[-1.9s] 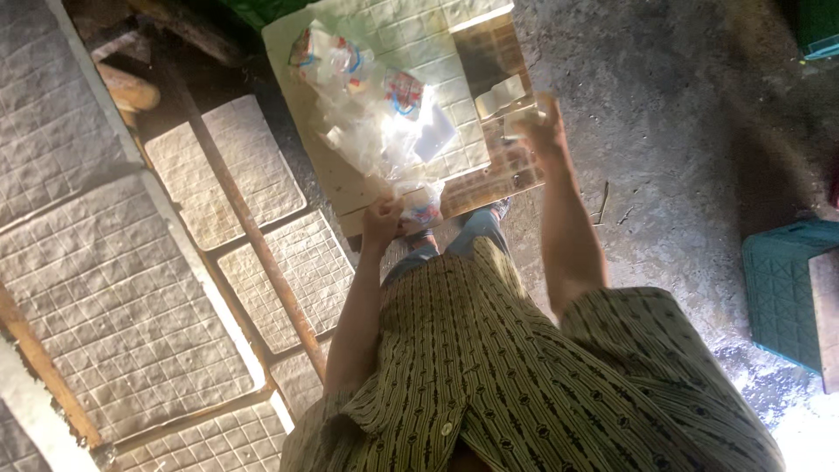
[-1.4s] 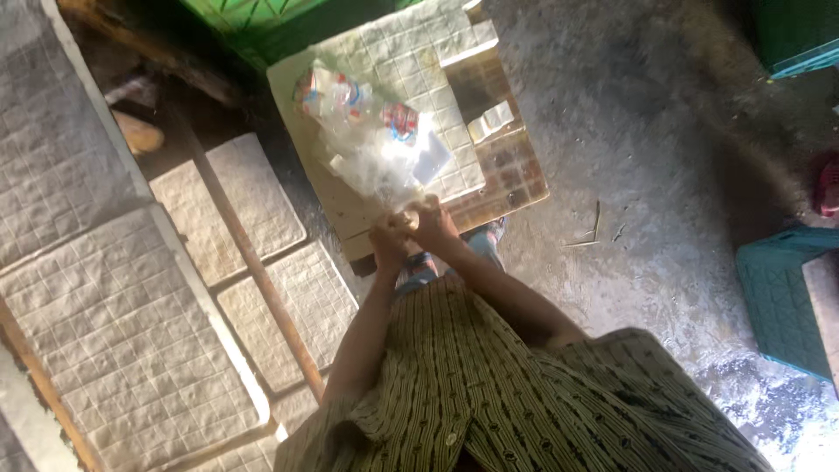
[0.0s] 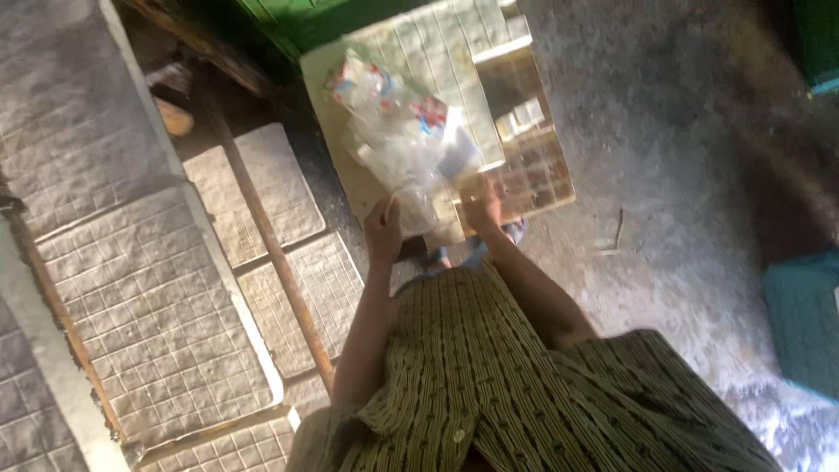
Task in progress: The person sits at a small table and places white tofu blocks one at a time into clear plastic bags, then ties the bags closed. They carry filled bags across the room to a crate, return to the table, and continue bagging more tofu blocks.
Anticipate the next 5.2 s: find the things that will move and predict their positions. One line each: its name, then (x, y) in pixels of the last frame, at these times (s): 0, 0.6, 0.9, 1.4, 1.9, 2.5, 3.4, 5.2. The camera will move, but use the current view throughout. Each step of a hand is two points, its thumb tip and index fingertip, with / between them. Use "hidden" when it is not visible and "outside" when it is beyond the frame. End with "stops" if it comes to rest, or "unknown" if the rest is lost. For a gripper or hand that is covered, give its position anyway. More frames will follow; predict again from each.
clear printed bag of tofu: (413, 210) (404, 207) (396, 230) (455, 212) (512, 254) (535, 264) (442, 236) outside
clear printed bag of tofu: (417, 134) (417, 134) (412, 124) (440, 141) (528, 175) (539, 192) (456, 151) outside
clear printed bag of tofu: (364, 87) (364, 87) (364, 87) (364, 87) (364, 87) (351, 84) (388, 132) outside
left hand: (400, 202)/(396, 196) (387, 193)/(388, 188) (373, 215)/(373, 210) (369, 200)/(375, 196) (443, 149)/(424, 84) (374, 99)/(357, 93) (465, 200)/(462, 184) (678, 96)/(709, 99)
right hand: (465, 173)/(483, 155) (417, 208)/(407, 179) (387, 151)/(381, 115) (432, 145)/(426, 123) (534, 202)/(538, 184) (559, 199)/(558, 208) (435, 193)/(446, 161) outside

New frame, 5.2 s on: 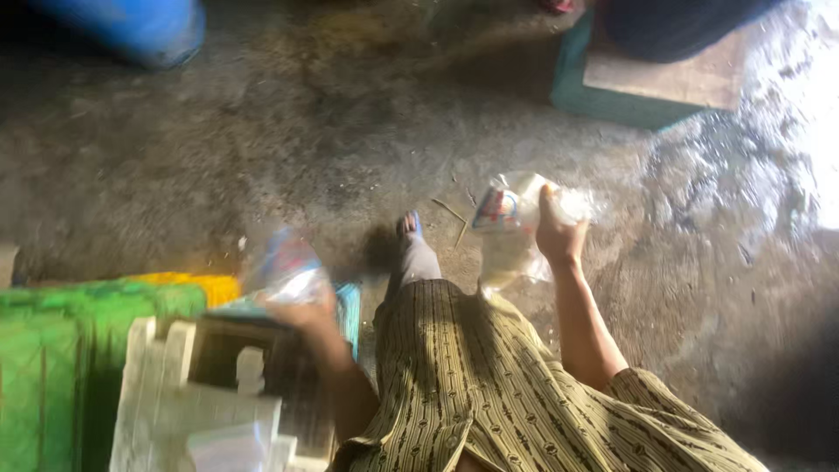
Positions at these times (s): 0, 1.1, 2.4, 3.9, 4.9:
clear printed bag of tofu: (514, 249) outside hidden hidden hidden
clear printed bag of tofu: (522, 214) outside hidden hidden hidden
clear printed bag of tofu: (501, 212) outside hidden hidden hidden
clear printed plastic bag: (288, 269) outside outside (283, 433) outside
left hand: (248, 290)/(270, 255) outside outside (294, 433)/(281, 451) outside
right hand: (546, 191)/(541, 203) outside outside (294, 412)/(271, 440) outside

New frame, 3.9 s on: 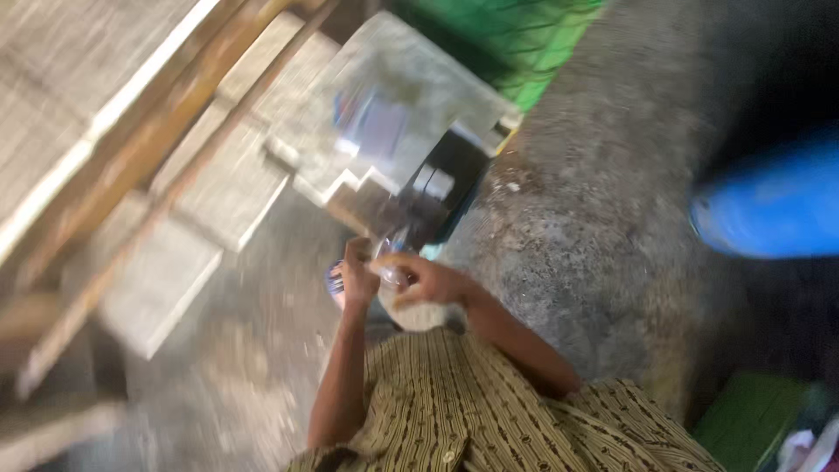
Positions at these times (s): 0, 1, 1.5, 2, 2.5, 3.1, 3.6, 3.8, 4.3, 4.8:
clear printed plastic bag: (389, 260) (363, 216) (337, 203) (337, 197) (339, 201) (330, 188) (330, 180) stops
white tofu block: (437, 184) (437, 184) (437, 184) (430, 213) (437, 212) (334, 191) hidden hidden hidden hidden
left hand: (380, 262)/(373, 246) (342, 187)/(348, 171) (331, 189)/(334, 172) (325, 195)/(316, 178) (320, 187)/(317, 184) (318, 187)/(316, 187) (299, 161)/(307, 161) stops
right hand: (404, 284)/(392, 255) (348, 215)/(364, 201) (334, 192)/(343, 177) (406, 196)/(440, 201) (409, 197)/(432, 193) (309, 187)/(337, 177) (377, 212)/(390, 209) (356, 208)/(383, 207) (347, 193)/(367, 201) (390, 193)/(406, 191)

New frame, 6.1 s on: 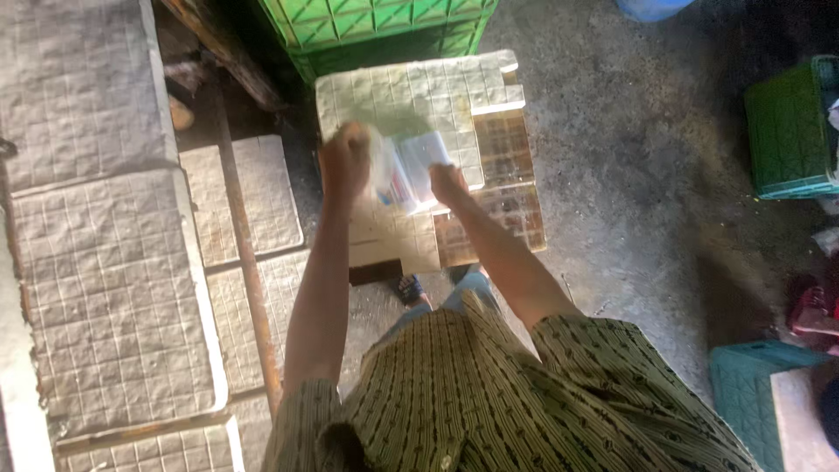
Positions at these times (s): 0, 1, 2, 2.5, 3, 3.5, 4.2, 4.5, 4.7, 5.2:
clear printed plastic bag: (376, 160) (374, 139) stops
clear printed plastic bag: hidden (445, 203) (493, 338) (455, 306) (407, 264) (385, 262) (344, 232) (342, 233) (346, 229) (325, 225)
white tofu block: hidden hidden hidden hidden hidden hidden (427, 247) (431, 248) (416, 260) (392, 267)
left hand: (368, 135)/(365, 133) (426, 182)/(417, 182) (498, 328)/(489, 298) (437, 289)/(427, 272) (385, 253)/(381, 231) (366, 248)/(362, 229) (334, 238)/(330, 228) (332, 240)/(333, 231) (335, 236)/(335, 232) (322, 234)/(328, 228)
right hand: (428, 169)/(428, 171) (478, 216)/(477, 213) (524, 368)/(529, 329) (467, 307)/(467, 274) (425, 267)/(429, 253) (386, 261)/(390, 249) (431, 240)/(422, 221) (408, 244)/(441, 227) (402, 253)/(429, 240) (376, 273)/(384, 254)

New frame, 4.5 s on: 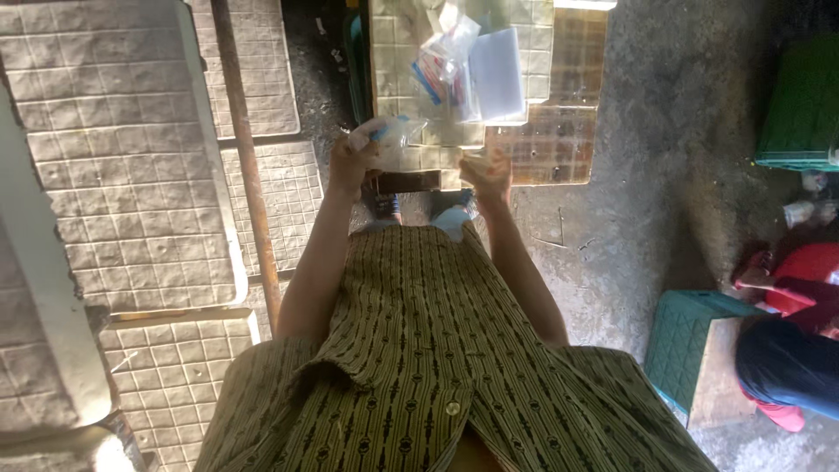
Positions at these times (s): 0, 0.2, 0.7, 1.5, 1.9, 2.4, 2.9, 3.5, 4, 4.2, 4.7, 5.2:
clear printed plastic bag: (388, 134) (391, 131) (368, 121) (437, 154) (432, 160) (425, 159) (423, 120) (422, 126) (413, 130) (418, 138) (441, 103) (476, 52)
white tofu block: (475, 167) (455, 177) (431, 180) hidden hidden hidden hidden hidden hidden hidden hidden hidden
left hand: (377, 141)/(376, 130) (380, 136)/(376, 131) (366, 131)/(370, 125) (430, 142)/(418, 138) (443, 153)/(435, 149) (430, 143)/(431, 124) (403, 111)/(405, 121) (414, 135)/(403, 116) (400, 122)/(402, 126) (411, 122)/(417, 128) (444, 60)/(440, 53) (497, 39)/outside
right hand: (455, 159)/(487, 145) (444, 167)/(469, 157) (413, 184)/(426, 165) (490, 149)/(488, 143) (428, 147)/(439, 133) (425, 153)/(433, 140) (466, 135)/(475, 129) (469, 116)/(493, 118) (494, 137)/(480, 118) (472, 147)/(451, 125) (487, 80)/(503, 63) (540, 57)/(540, 58)

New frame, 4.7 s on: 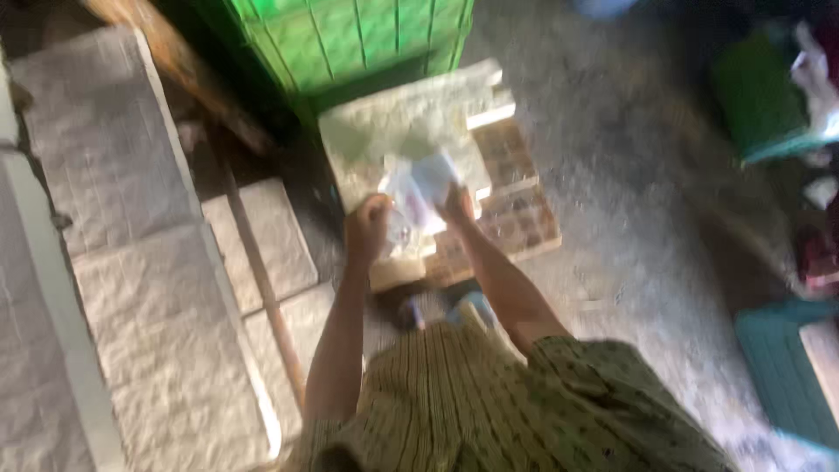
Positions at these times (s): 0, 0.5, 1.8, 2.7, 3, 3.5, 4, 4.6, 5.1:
clear printed plastic bag: (401, 226) (411, 183) (403, 174) stops
clear printed plastic bag: hidden hidden (409, 239) (441, 257) (449, 240) (426, 279) (388, 359) (379, 355) (370, 349)
white tofu block: (492, 114) (492, 114) (492, 114) (492, 114) (492, 114) (505, 100) (495, 96) (476, 86) (455, 80)
left hand: (383, 199)/(381, 195) (413, 173)/(383, 137) (400, 237)/(394, 223) (416, 245)/(408, 224) (449, 237)/(431, 224) (417, 279)/(412, 289) (413, 361)/(399, 357) (402, 360)/(390, 343) (381, 346)/(377, 353)
right hand: (429, 198)/(438, 182) (460, 169)/(463, 169) (428, 266)/(425, 230) (456, 254)/(449, 238) (468, 249)/(466, 230) (493, 92)/(509, 91) (480, 102)/(501, 90) (456, 79)/(473, 76) (438, 72)/(447, 77)

